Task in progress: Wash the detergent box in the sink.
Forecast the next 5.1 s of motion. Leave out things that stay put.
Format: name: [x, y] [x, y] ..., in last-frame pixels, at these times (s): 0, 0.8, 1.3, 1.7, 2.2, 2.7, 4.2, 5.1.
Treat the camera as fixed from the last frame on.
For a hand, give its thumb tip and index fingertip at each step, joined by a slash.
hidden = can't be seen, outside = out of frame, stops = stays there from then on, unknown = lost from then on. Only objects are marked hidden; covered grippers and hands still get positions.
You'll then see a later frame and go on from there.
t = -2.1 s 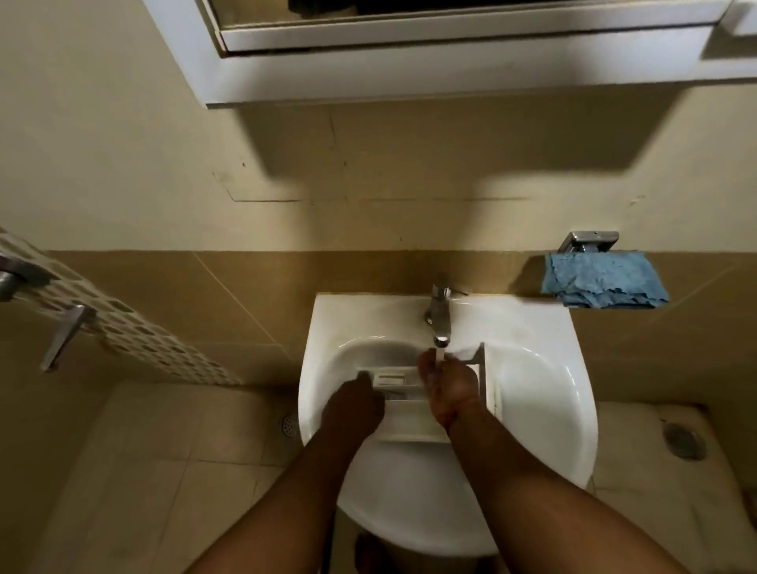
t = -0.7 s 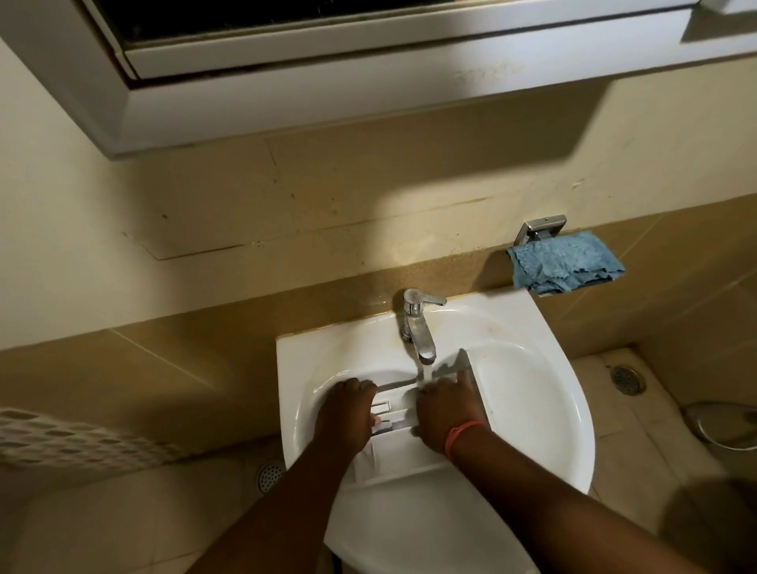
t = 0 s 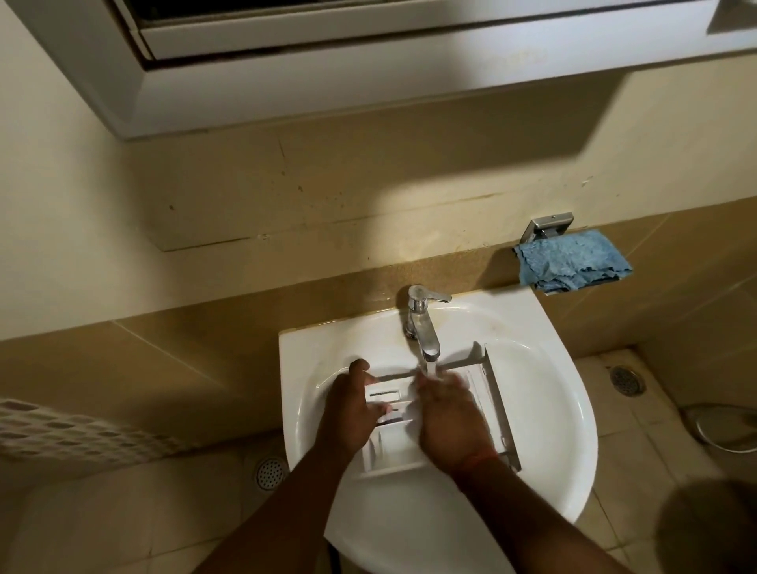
white plastic detergent drawer: [423, 418] [427, 416] [404, 421] [401, 436] [428, 454] [458, 445] [462, 476] [448, 442]
left hand: [389, 409]/[370, 368] [386, 400]/[369, 360] [365, 400]/[358, 374] [366, 413]/[356, 388] [389, 431]/[382, 414] [413, 453]/[413, 437] [425, 448]/[401, 482] [393, 436]/[395, 393]
right hand: [425, 425]/[423, 381] [457, 420]/[460, 383] [440, 414]/[436, 372] [455, 401]/[441, 382] [474, 401]/[460, 389] [489, 495]/[450, 479] [435, 368]/[425, 360] [394, 424]/[380, 433]

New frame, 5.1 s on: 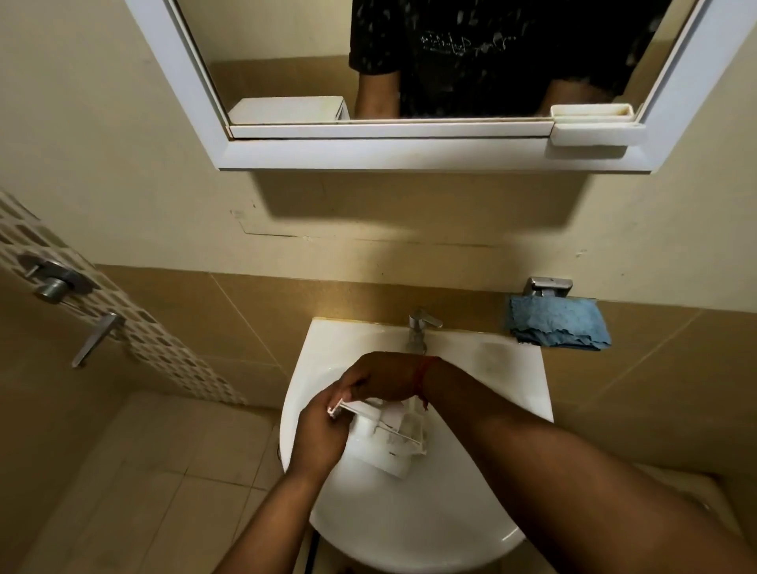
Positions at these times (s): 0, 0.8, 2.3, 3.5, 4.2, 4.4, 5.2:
white plastic detergent drawer: [384, 428] [388, 430] [409, 431] [409, 427] [405, 427] [407, 426] [398, 423]
left hand: [347, 408]/[359, 376] [388, 450]/[386, 407] [347, 424]/[344, 419] [357, 387]/[355, 366] [351, 382]/[351, 366] stops
right hand: [344, 394]/[335, 399] [443, 402]/[441, 401] [461, 410]/[469, 392] [392, 419]/[407, 401] [437, 402]/[442, 402] [398, 401]/[402, 400] [433, 399]/[444, 405]

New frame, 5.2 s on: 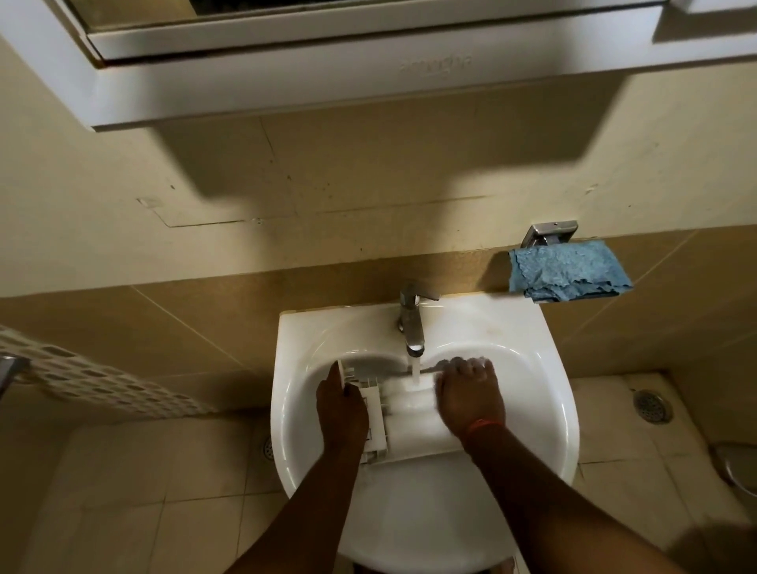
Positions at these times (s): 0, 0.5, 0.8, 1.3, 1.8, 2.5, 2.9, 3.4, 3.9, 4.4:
white plastic detergent drawer: [410, 414] [413, 416] [406, 415] [411, 413] [409, 414] [407, 416] [378, 427] [380, 452] [418, 471] [406, 436]
left hand: [346, 381]/[344, 361] [344, 383]/[337, 362] [344, 382]/[335, 360] [342, 383]/[333, 360] [340, 382]/[331, 360] [336, 390]/[322, 362] [300, 445]/[284, 416] [337, 511]/[296, 517] [398, 511]/[414, 555] [526, 482]/[497, 496]
right hand: [441, 378]/[450, 379] [446, 398]/[469, 380] [422, 418]/[427, 389] [439, 421]/[447, 388] [409, 425]/[411, 394] [439, 452]/[424, 417] [424, 431]/[417, 426] [389, 446]/[399, 426] [409, 435]/[410, 420] [418, 416]/[410, 382]

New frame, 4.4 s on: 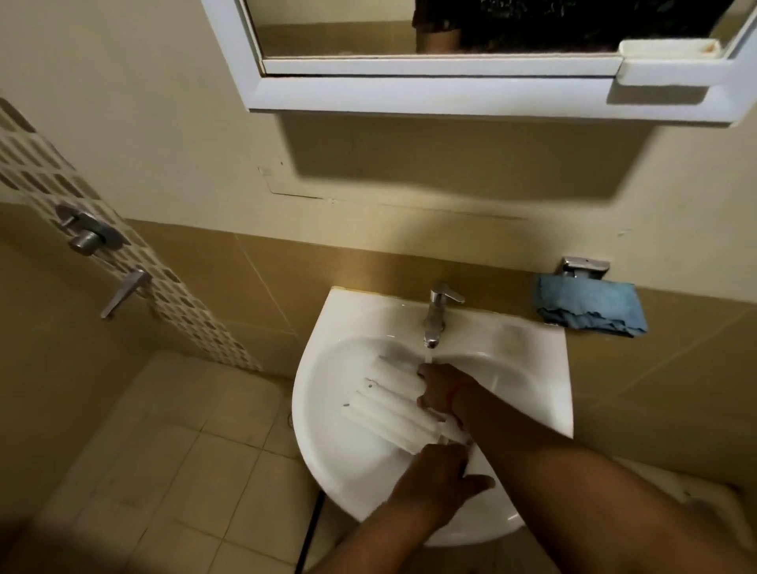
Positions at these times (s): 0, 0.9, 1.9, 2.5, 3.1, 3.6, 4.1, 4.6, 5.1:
white plastic detergent drawer: [400, 408] [419, 410] [412, 394] [387, 392] [391, 375] [417, 392] [449, 425] [445, 437] [451, 396]
left hand: [490, 475]/[462, 480] [377, 369]/[380, 368] [366, 350]/[371, 341] [342, 345]/[346, 335] [387, 359]/[381, 349] [442, 457]/[464, 452] [390, 411]/[402, 409] [393, 420]/[403, 422] [399, 391]/[402, 393]
right hand: [417, 400]/[420, 372] [391, 354]/[386, 350] [391, 360]/[411, 356] [372, 363]/[387, 356] [486, 389]/[478, 393] [449, 370]/[425, 393] [464, 429]/[457, 419] [470, 444]/[475, 428] [468, 412]/[486, 377]

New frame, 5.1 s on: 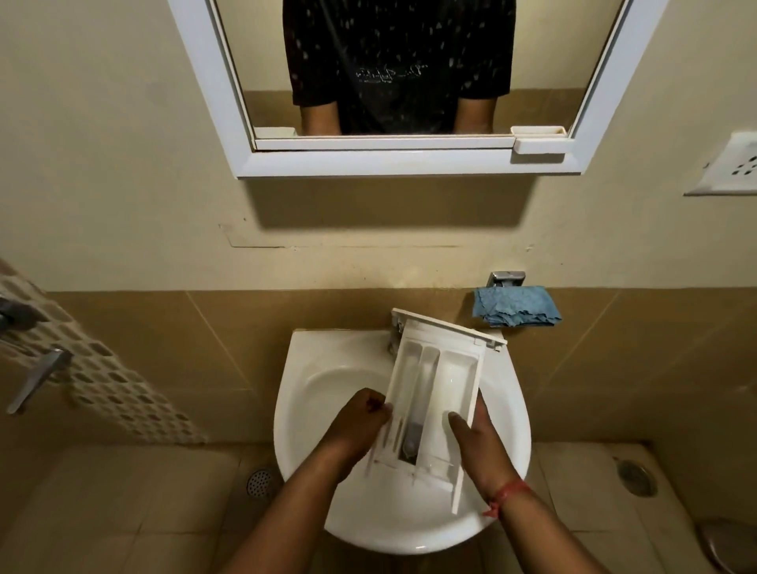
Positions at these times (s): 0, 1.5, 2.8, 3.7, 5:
white plastic detergent drawer: [433, 400] [378, 387] [421, 350] [413, 362] [397, 392]
left hand: [389, 405]/[390, 408] [338, 373]/[330, 365] [375, 323]/[367, 321] [373, 338]/[359, 332] [356, 345]/[356, 344]
right hand: [450, 410]/[458, 377] [421, 339]/[411, 341] [464, 298]/[457, 290] [463, 322]/[455, 309] [447, 340]/[441, 336]

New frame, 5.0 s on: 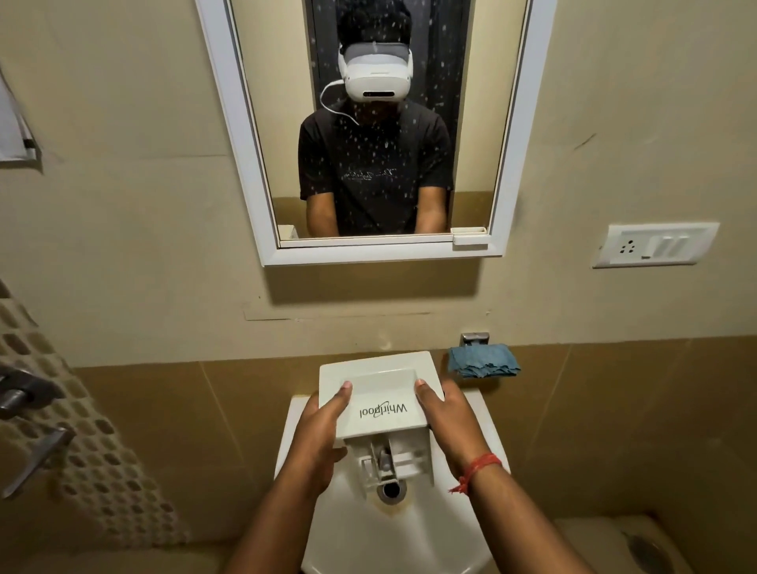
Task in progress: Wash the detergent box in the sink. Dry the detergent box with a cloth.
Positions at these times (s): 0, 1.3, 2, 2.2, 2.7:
white plastic detergent drawer: [383, 424] [390, 452] hidden hidden hidden
blue cloth: [483, 361] [464, 354] outside hidden hidden
left hand: [350, 386]/[350, 387] [345, 445]/[340, 443] unknown
right hand: [420, 378]/[416, 377] [478, 347]/[469, 345] unknown

